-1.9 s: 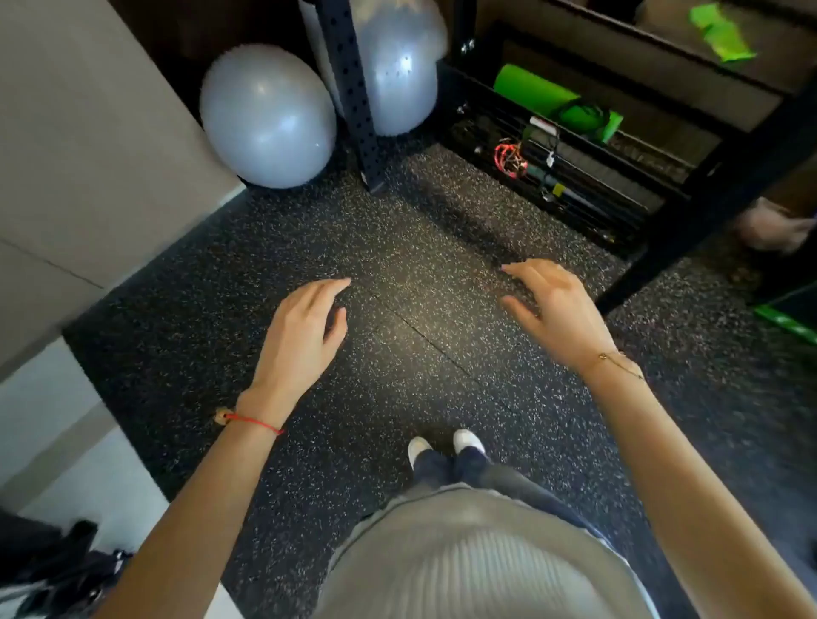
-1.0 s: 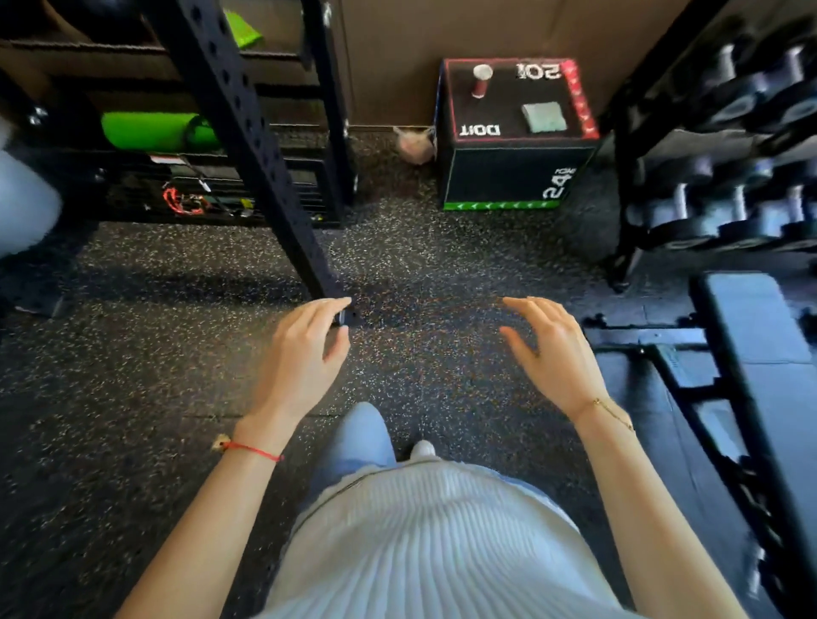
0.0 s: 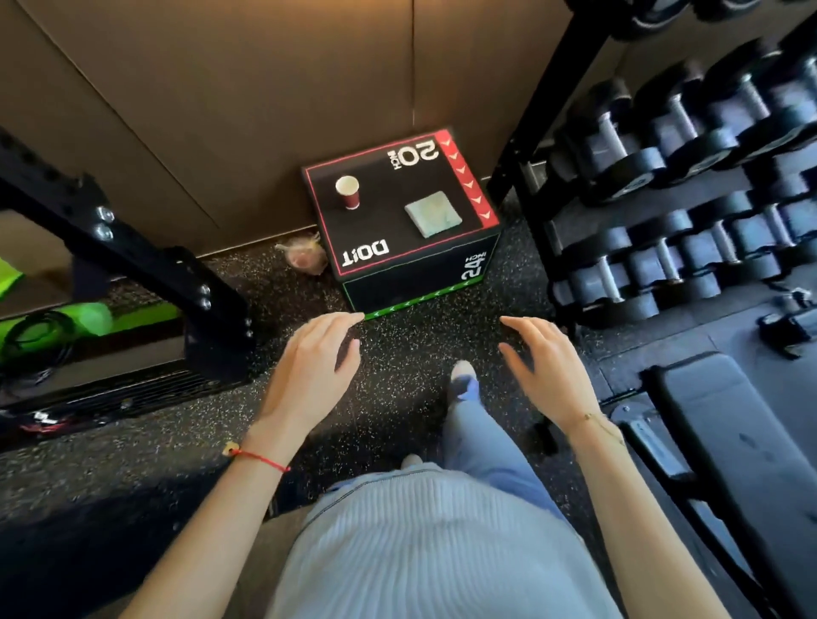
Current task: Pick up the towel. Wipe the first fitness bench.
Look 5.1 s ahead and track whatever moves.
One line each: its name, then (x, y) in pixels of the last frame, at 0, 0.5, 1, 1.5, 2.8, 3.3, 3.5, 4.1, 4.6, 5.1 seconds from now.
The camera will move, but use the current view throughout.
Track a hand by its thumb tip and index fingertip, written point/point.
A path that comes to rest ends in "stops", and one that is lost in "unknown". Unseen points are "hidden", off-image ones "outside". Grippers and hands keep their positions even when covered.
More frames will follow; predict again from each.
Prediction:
light green towel: (433, 213) (433, 213) (433, 213) (432, 216) (562, 234) (667, 341) (756, 393) outside (742, 445) (749, 458)
left hand: (353, 342)/(359, 316) (388, 180)/(387, 166) (386, 167)/(385, 158) (391, 212)/(390, 205) (480, 179)/(487, 182) (603, 244)/(613, 247) (686, 289)/(696, 289) (793, 395)/(797, 394) (700, 395)/(710, 390) (685, 393)/(701, 387)
right hand: (504, 346)/(507, 321) (487, 158)/(484, 143) (441, 173)/(438, 163) (420, 226)/(426, 211) (568, 241)/(580, 223) (668, 350)/(694, 334) (759, 404)/(790, 390) outside (750, 442)/(764, 443) (739, 443)/(757, 436)

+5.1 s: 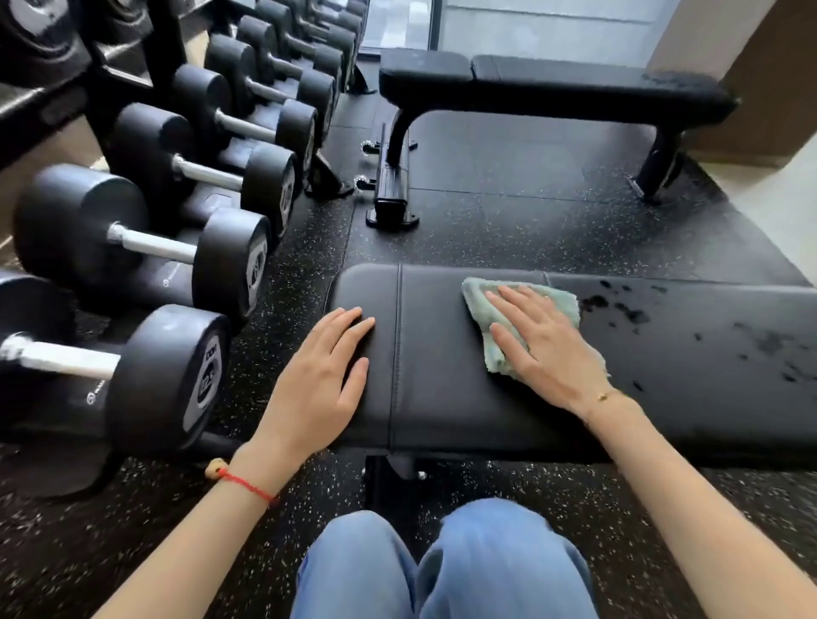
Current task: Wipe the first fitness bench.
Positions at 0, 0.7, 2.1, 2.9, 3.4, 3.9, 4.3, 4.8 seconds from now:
light green towel: (523, 327) (480, 369) (444, 405) (495, 315) (426, 398) (416, 402) (468, 368) (592, 403)
left hand: (364, 357)/(369, 319) (358, 356)/(358, 320) (326, 404)/(316, 357) (383, 357)/(377, 317) (339, 386)/(336, 342) (335, 389)/(334, 345) (372, 374)/(367, 336) (491, 374)/(482, 337)
right hand: (495, 327)/(490, 292) (442, 385)/(423, 341) (411, 431)/(386, 380) (455, 317)/(449, 283) (375, 451)/(371, 379) (370, 453)/(364, 386) (426, 378)/(419, 331) (547, 410)/(536, 360)

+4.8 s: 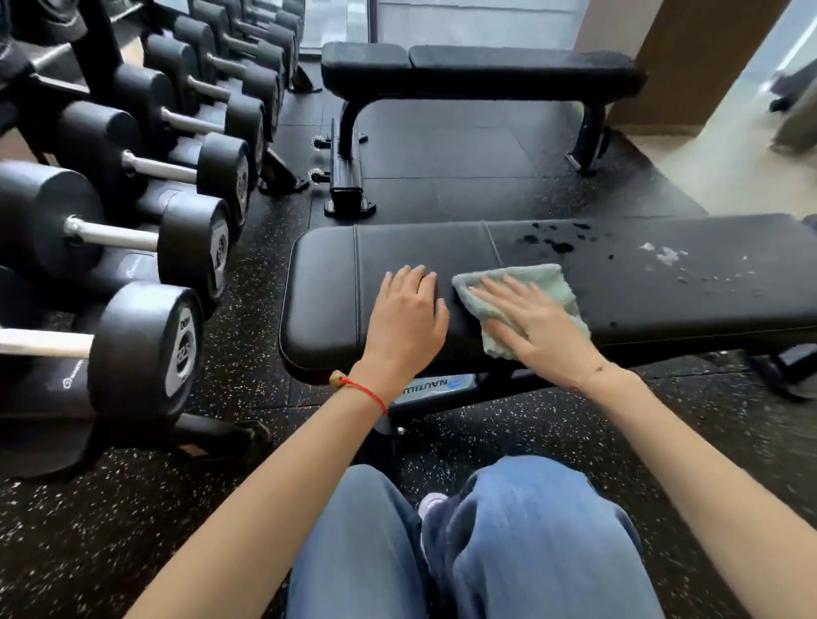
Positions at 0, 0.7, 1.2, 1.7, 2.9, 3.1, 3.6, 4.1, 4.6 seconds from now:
light green towel: (521, 309) (595, 250) (583, 248) (571, 323) (611, 289) (561, 238) (582, 317) (566, 259) (543, 256)
left hand: (438, 301)/(429, 274) (477, 293)/(447, 267) (466, 295)/(450, 265) stops
right hand: (485, 320)/(474, 283) (568, 253)/(565, 222) (561, 256)/(548, 226) (549, 358)/(524, 306) (602, 299)/(566, 269) (535, 241)/(522, 216) (556, 353)/(532, 297) (540, 264)/(526, 236) (517, 262)/(500, 232)

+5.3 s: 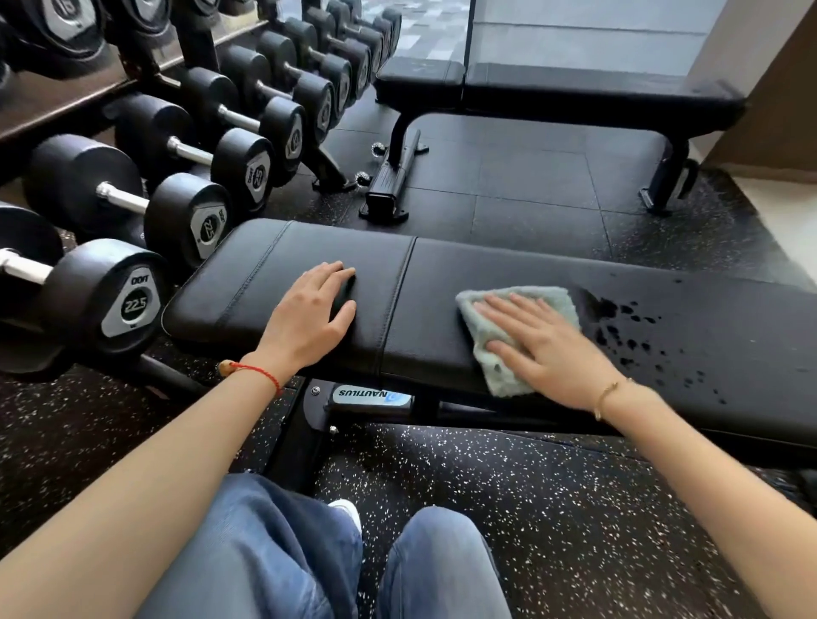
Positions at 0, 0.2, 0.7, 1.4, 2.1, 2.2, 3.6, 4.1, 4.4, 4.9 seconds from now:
light green towel: (521, 337) (527, 277) (459, 275) (450, 372) (438, 356) (495, 364) (541, 347) (480, 351) (482, 268) (491, 274)
left hand: (348, 303)/(348, 270) (355, 303)/(350, 271) (355, 305)/(347, 270) (356, 303)/(348, 272) (357, 304)/(349, 272) (355, 303)/(348, 268) (383, 301)/(379, 269) (384, 302)/(380, 270) (359, 300)/(353, 267) (361, 299)/(354, 267)
right hand: (493, 344)/(478, 300) (488, 273)/(493, 245) (422, 274)/(422, 245) (417, 395)/(404, 341) (399, 380)/(399, 325) (458, 382)/(454, 331) (511, 353)/(494, 308) (451, 361)/(434, 318) (447, 264)/(452, 235) (456, 272)/(458, 241)

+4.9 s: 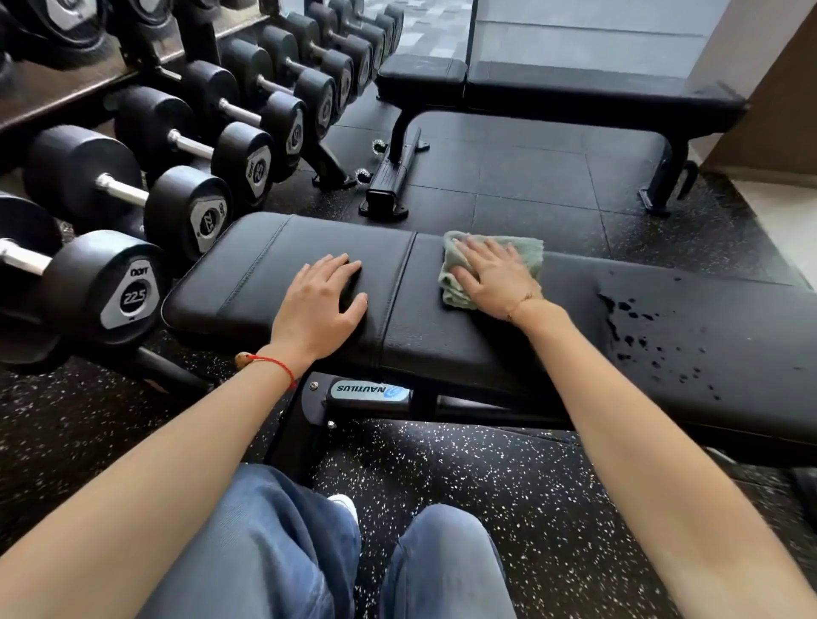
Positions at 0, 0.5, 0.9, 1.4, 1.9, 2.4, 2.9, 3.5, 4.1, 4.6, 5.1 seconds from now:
light green towel: (490, 271) (431, 348) (437, 349) (531, 307) (546, 279) (554, 279) (542, 283) (535, 348) (581, 367) (588, 380) (587, 379)
left hand: (361, 294)/(354, 262) (361, 296)/(354, 263) (362, 297)/(355, 263) (387, 300)/(385, 268) (406, 307)/(404, 275) (406, 307)/(405, 274) (406, 306)/(404, 274) (415, 310)/(414, 279) (465, 320)/(463, 285) stops
right hand: (456, 268)/(458, 238) (393, 378)/(391, 320) (398, 384)/(399, 321) (488, 302)/(493, 272) (512, 273)/(515, 245) (517, 275)/(523, 248) (504, 279)/(510, 251) (505, 350)/(493, 306) (549, 373)/(533, 327) (550, 408)/(544, 345) (532, 409)/(536, 345)

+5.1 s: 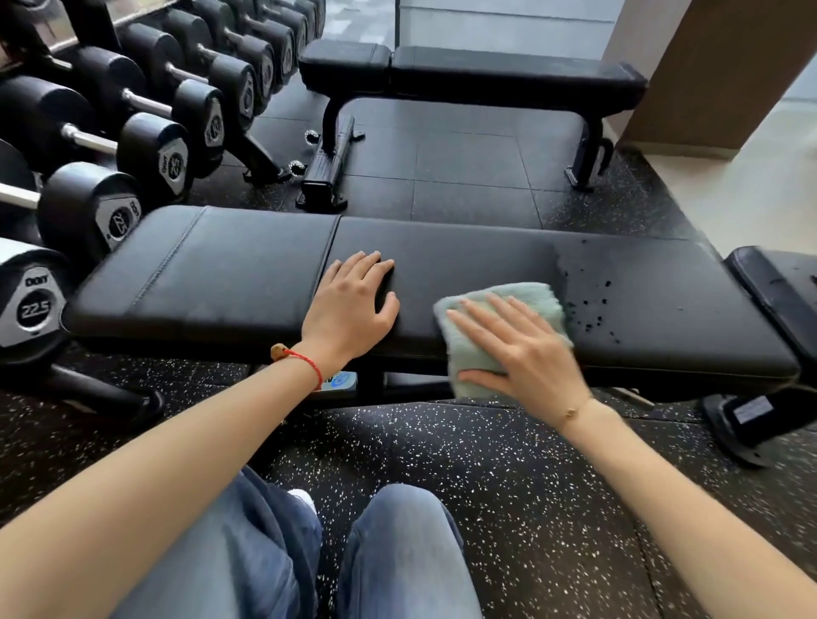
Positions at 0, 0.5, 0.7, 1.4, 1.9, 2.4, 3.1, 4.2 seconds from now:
light green towel: (503, 337) (527, 296) (487, 323) (543, 272) (584, 300) (639, 321) (721, 307) (650, 348)
left hand: (389, 295)/(386, 263) (386, 295)/(387, 264) (386, 294)/(386, 261) (392, 297)/(385, 263) (393, 297)/(387, 262) (505, 305)/(499, 266) (569, 305)/(552, 269) (561, 306)/(543, 276)
right hand: (456, 371)/(456, 311) (488, 296)/(488, 260) (456, 330)/(445, 291) (516, 269)/(515, 241) (557, 298)/(552, 268) (608, 314)/(614, 283) (687, 290)/(701, 267) (621, 385)/(607, 324)

